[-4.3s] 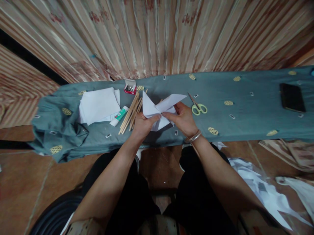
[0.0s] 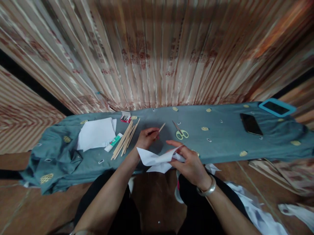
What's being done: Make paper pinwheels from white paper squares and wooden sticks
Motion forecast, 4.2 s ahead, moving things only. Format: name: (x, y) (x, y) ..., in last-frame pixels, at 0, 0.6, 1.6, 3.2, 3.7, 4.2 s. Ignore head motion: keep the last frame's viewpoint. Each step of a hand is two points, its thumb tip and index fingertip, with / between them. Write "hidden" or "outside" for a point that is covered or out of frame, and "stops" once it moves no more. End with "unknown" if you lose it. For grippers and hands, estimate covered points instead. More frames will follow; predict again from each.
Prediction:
wooden stick: (157, 133) (153, 145) (153, 151) stops
left hand: (158, 133)/(159, 132) (155, 148)/(156, 148) (154, 155)/(154, 152) (153, 156)/(155, 153) stops
right hand: (169, 159)/(165, 144) (172, 155)/(167, 146) (169, 156)/(163, 148) (169, 163)/(169, 144) stops

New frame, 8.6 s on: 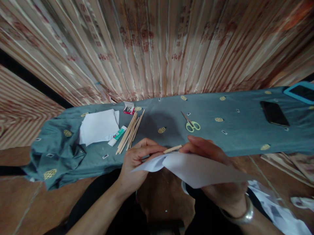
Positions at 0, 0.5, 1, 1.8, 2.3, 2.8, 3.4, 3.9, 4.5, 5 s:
white paper pinwheel: (178, 166) (179, 166) (179, 165) (178, 165) (178, 165) (180, 161) (171, 152) (162, 144) (159, 150) (158, 152)
wooden stick: (165, 151) (165, 153) (165, 152) (165, 153) (165, 152) (164, 153) (140, 160) (134, 163) (143, 158) hidden
left hand: (164, 155)/(169, 152) (164, 155)/(168, 152) (163, 154)/(168, 152) (164, 153)/(170, 154) (163, 156)/(169, 154) (161, 156)/(167, 153) (154, 156)/(161, 160) (151, 151)/(155, 155) (155, 155)/(159, 154) (155, 161)/(156, 166)

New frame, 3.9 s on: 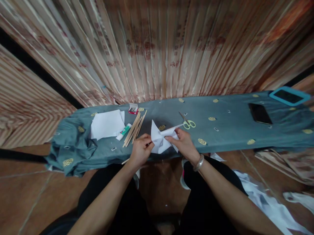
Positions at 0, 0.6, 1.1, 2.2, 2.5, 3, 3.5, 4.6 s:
white paper pinwheel: (162, 136) (160, 141) (160, 142) (163, 144) (164, 146) (164, 142) (162, 141) (161, 142)
wooden stick: (140, 151) (147, 148) hidden hidden hidden (152, 144) (158, 137) (160, 136)
left hand: (153, 141)/(157, 145) (157, 145)/(160, 145) (157, 151)/(157, 156) (158, 153)/(157, 160) (154, 152)/(156, 158) (154, 145)/(159, 144) (152, 146)/(158, 142) (152, 145)/(151, 152)
right hand: (166, 137)/(167, 132) (164, 142)/(164, 137) (163, 143)/(164, 138) (166, 145)/(167, 143) (166, 145)/(166, 143) (168, 142)/(165, 137) (166, 140)/(164, 135) (166, 141)/(163, 135)

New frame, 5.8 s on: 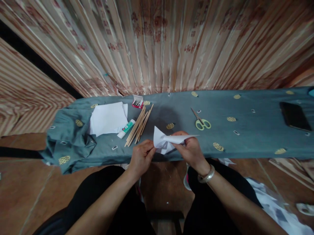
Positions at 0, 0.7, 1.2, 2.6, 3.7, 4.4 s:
white paper pinwheel: (168, 140) (168, 138) (168, 141) (161, 147) stops
left hand: (157, 146)/(159, 155) (160, 148)/(160, 157) (164, 157)/(164, 164) (165, 159)/(163, 160) (163, 158)/(166, 161) (163, 156)/(167, 163)
right hand: (170, 141)/(170, 139) (172, 141)/(170, 136) (171, 145)/(167, 140) (163, 145)/(162, 143) (163, 144)/(163, 142) (163, 143)/(164, 141)

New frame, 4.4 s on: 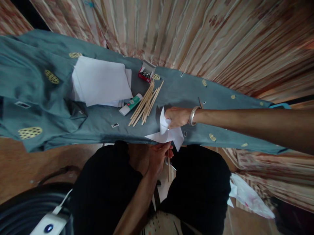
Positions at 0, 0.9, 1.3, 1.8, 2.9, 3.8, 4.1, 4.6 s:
white paper pinwheel: (167, 130) (169, 129) (173, 125) (183, 91) (207, 73) (202, 85) (201, 85) (204, 83)
wooden stick: (169, 158) (169, 158) (172, 156) (182, 132) (196, 109) (193, 114) (193, 120) (195, 118)
left hand: (173, 141)/(173, 147) (176, 144)/(172, 143) (178, 141)/(175, 141) (184, 116)/(186, 114) (205, 107)/(194, 105) (200, 114)/(190, 110) (200, 115)/(191, 111) (203, 114)/(192, 113)
right hand: (169, 128)/(169, 125) (171, 127)/(171, 124) (177, 115)/(175, 114) (218, 114)/(206, 114) (190, 125)/(185, 125) (212, 107)/(206, 104) (209, 108)/(200, 109) (203, 110)/(197, 119)

